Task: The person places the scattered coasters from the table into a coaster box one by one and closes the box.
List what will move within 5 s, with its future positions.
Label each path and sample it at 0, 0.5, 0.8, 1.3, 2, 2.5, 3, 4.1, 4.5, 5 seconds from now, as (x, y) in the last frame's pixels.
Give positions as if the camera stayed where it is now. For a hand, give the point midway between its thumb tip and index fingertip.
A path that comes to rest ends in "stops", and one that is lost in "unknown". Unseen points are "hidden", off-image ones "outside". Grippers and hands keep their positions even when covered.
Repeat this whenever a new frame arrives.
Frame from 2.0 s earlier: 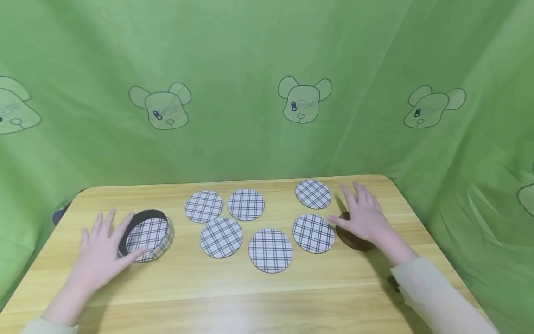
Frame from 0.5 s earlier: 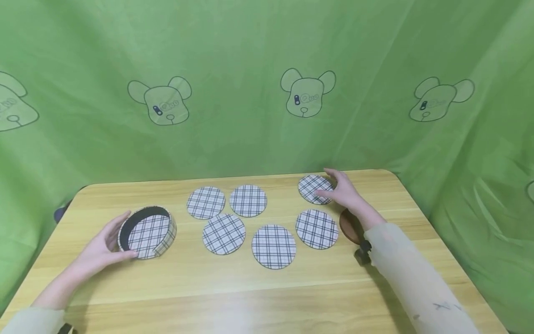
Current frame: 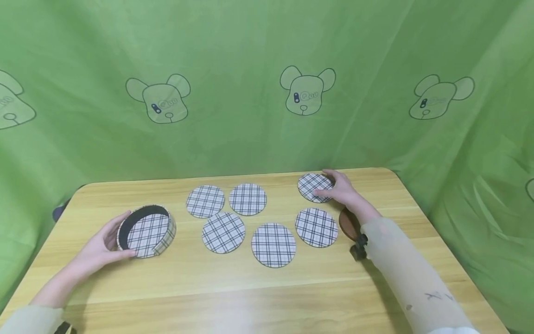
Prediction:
round plaid coaster: (315, 187) (315, 187) (315, 187) (315, 187) (314, 186) (316, 185) (309, 184) (273, 186) (259, 188) (239, 195)
right hand: (331, 180) (329, 184) (328, 186) (329, 187) (328, 186) (329, 186) (322, 185) (288, 186) (275, 188) (255, 194)

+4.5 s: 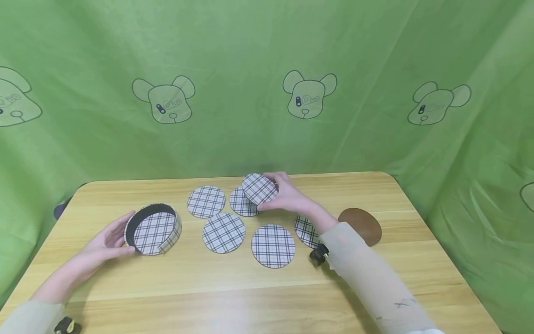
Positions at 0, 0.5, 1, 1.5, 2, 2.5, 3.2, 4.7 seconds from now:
round plaid coaster: (260, 189) (240, 195) (209, 205) (181, 210) (158, 215) (151, 225) (153, 230) (155, 232)
right hand: (275, 190) (256, 195) (226, 203) (198, 208) (177, 213) (168, 222) (167, 225) (178, 207)

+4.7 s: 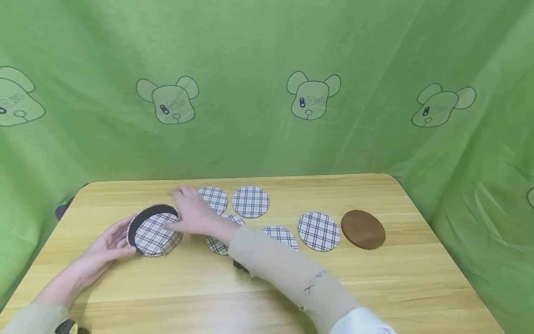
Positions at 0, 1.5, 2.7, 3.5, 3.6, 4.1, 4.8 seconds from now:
right hand: (181, 207) (246, 191) (260, 199) stops

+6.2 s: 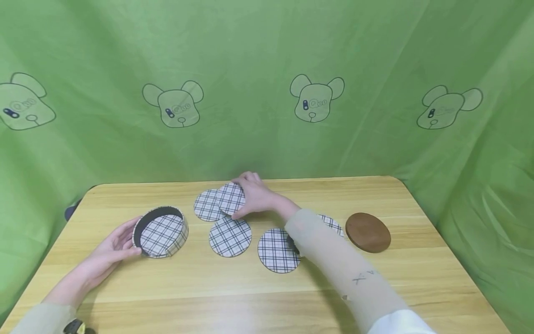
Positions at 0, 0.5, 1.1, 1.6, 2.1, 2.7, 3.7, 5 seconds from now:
round plaid coaster: (234, 199) (218, 202) (201, 209) (182, 215) (170, 224) (160, 228) (159, 233) (160, 234)
right hand: (246, 198) (232, 200) (214, 207) (197, 213) (185, 223) (175, 225) (170, 231) (169, 228)

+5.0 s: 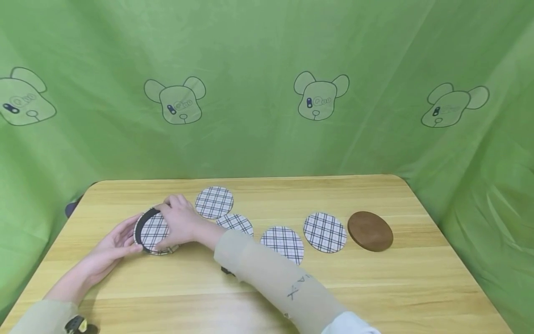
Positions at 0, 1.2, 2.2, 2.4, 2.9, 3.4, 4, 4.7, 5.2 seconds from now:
right hand: (171, 225) (197, 203) (214, 204) (216, 204) (219, 204) (221, 203) (223, 201) (225, 198) (227, 195)

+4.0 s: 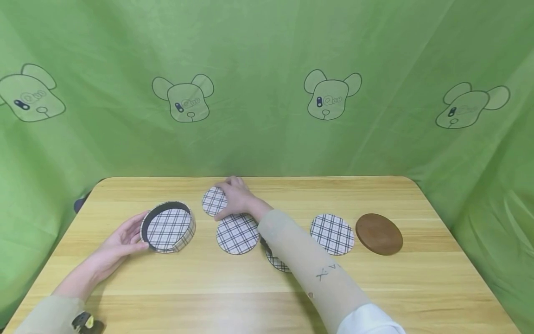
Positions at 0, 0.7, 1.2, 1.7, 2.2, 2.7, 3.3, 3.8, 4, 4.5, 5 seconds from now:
round plaid coaster: (219, 201) (220, 199) (221, 196) (216, 194) (204, 196) (193, 200) (177, 209) (168, 216) (166, 219) (163, 224) (164, 227)
right hand: (229, 200) (231, 197) (233, 194) (228, 192) (216, 193) (205, 199) (191, 208) (182, 214) (179, 216) (178, 220) (177, 223)

